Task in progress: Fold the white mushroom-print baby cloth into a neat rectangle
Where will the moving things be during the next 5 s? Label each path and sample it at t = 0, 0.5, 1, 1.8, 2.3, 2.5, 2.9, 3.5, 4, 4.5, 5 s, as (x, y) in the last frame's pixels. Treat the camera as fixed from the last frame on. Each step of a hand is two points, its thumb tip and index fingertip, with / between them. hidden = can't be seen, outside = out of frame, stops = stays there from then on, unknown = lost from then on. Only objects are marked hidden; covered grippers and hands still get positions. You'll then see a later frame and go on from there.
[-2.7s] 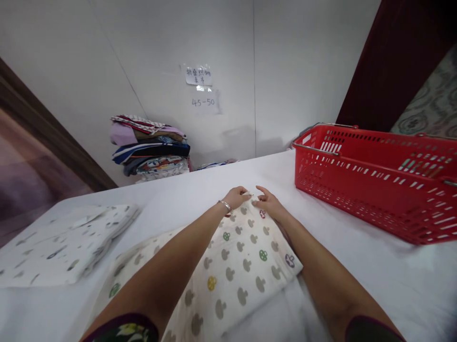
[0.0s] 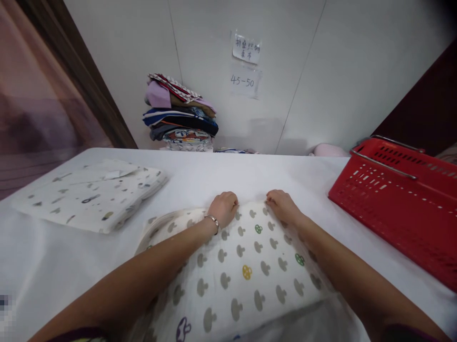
left hand: (235, 206)/(236, 207) (236, 205)/(236, 205) (237, 210)/(240, 209) (239, 205)/(240, 206) (240, 217)/(243, 217) (241, 215)/(243, 216) (238, 205)/(239, 207) (238, 208)/(241, 208) (247, 206)/(250, 199) stops

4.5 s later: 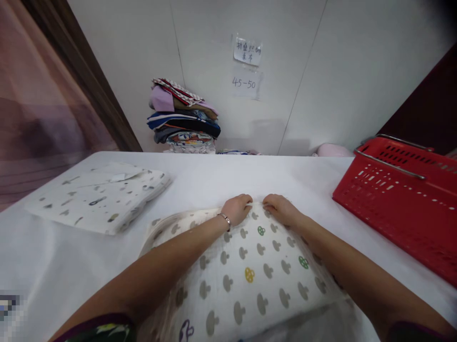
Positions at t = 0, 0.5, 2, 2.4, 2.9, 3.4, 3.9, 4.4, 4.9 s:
white mushroom-print baby cloth: (241, 268) (242, 268) (241, 269) (237, 270) (236, 268) (236, 267) (235, 266) (234, 263) (233, 261)
left hand: (250, 207)/(252, 204) (252, 207)/(253, 204) (244, 203)/(241, 209) (230, 213)/(230, 208) (222, 208)/(220, 213) (217, 210)/(218, 213) (217, 213)/(214, 213) (216, 207)/(211, 208) (215, 208)/(213, 208)
right hand: (266, 207)/(263, 207) (266, 203)/(264, 205) (271, 202)/(279, 208) (272, 204)/(281, 209) (272, 202)/(277, 206) (275, 202)/(274, 203) (277, 206)/(278, 206) (276, 198)/(278, 198) (281, 200)/(280, 194)

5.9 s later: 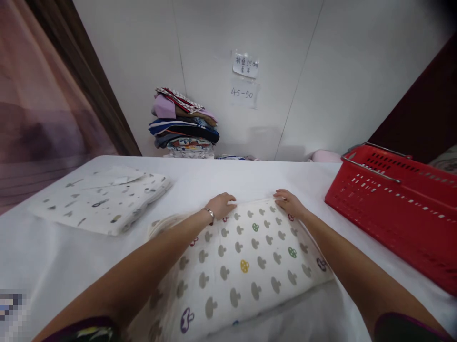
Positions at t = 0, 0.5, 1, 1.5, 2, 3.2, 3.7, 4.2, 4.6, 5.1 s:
left hand: (235, 205)/(235, 202) (247, 205)/(247, 206) (248, 206)/(246, 208) (244, 203)/(246, 205) (247, 204)/(245, 207) (249, 212)/(249, 211) (248, 203)/(247, 204) (250, 204)/(247, 206) (247, 204)/(246, 206) (220, 209)/(220, 211)
right hand: (277, 201)/(274, 198) (276, 197)/(275, 199) (275, 197)/(274, 198) (274, 198)/(272, 198) (275, 199)/(277, 201) (283, 213)/(277, 208) (279, 202)/(278, 197) (276, 201)/(275, 190) (263, 212)/(262, 200) (264, 213)/(263, 201)

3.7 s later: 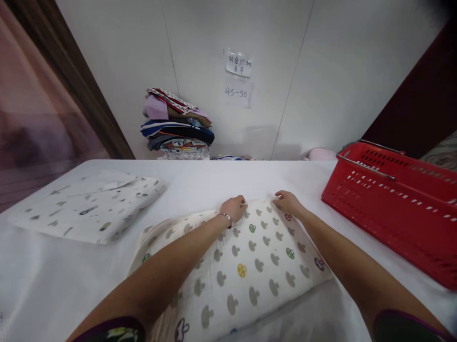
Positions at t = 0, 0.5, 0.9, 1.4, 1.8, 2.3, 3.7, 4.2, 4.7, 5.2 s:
white mushroom-print baby cloth: (229, 264) (229, 264) (230, 265) (229, 263) (233, 261) (232, 262) (227, 261) (225, 259) stops
left hand: (245, 205)/(243, 205) (246, 205)/(244, 208) (243, 205)/(243, 208) (216, 212)/(216, 214) (210, 212)/(208, 214) (190, 215)/(187, 221) (184, 228)/(183, 215) (182, 234)/(179, 216) unknown
right hand: (276, 202)/(275, 197) (273, 201)/(271, 190) (260, 213)/(259, 201) (261, 214)/(260, 202) (263, 215)/(262, 203) (262, 214)/(261, 204) (260, 213)/(259, 203) (258, 212)/(258, 201) (232, 244)/(231, 223) (270, 234)/(271, 219)

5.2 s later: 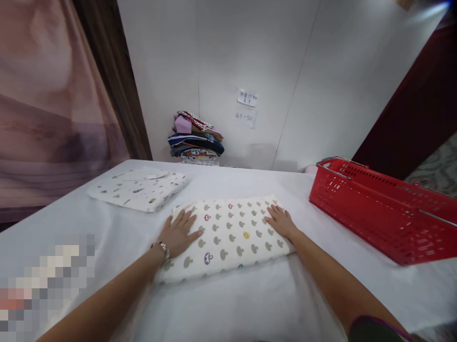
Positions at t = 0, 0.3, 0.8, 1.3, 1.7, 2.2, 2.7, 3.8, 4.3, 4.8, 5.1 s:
right hand: (267, 218)/(268, 210) (264, 210)/(264, 203) (266, 199)/(263, 200) (267, 197)/(265, 199) (254, 207)/(253, 202) (237, 221)/(237, 211) (188, 223)/(189, 210) (186, 245)/(190, 230) (248, 238)/(251, 224) (294, 229)/(297, 223) (283, 230)/(285, 220)

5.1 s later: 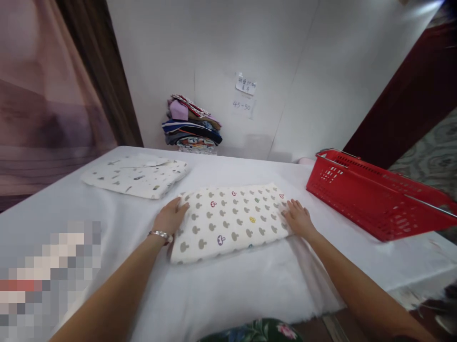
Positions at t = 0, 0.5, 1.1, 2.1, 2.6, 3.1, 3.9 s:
white mushroom-print baby cloth: (234, 218) (238, 217) (242, 218) (249, 212) (265, 206) (272, 209) (272, 210)
left hand: (188, 205)/(180, 199) (186, 211)/(176, 207) (189, 210)/(181, 216) (205, 188)/(207, 191) unknown
right hand: (284, 214)/(285, 205) (253, 212)/(251, 200) (230, 222)/(229, 210) (229, 210)/(226, 200) (282, 180)/(265, 177) (293, 193)/(277, 196) (289, 203)/(288, 195)

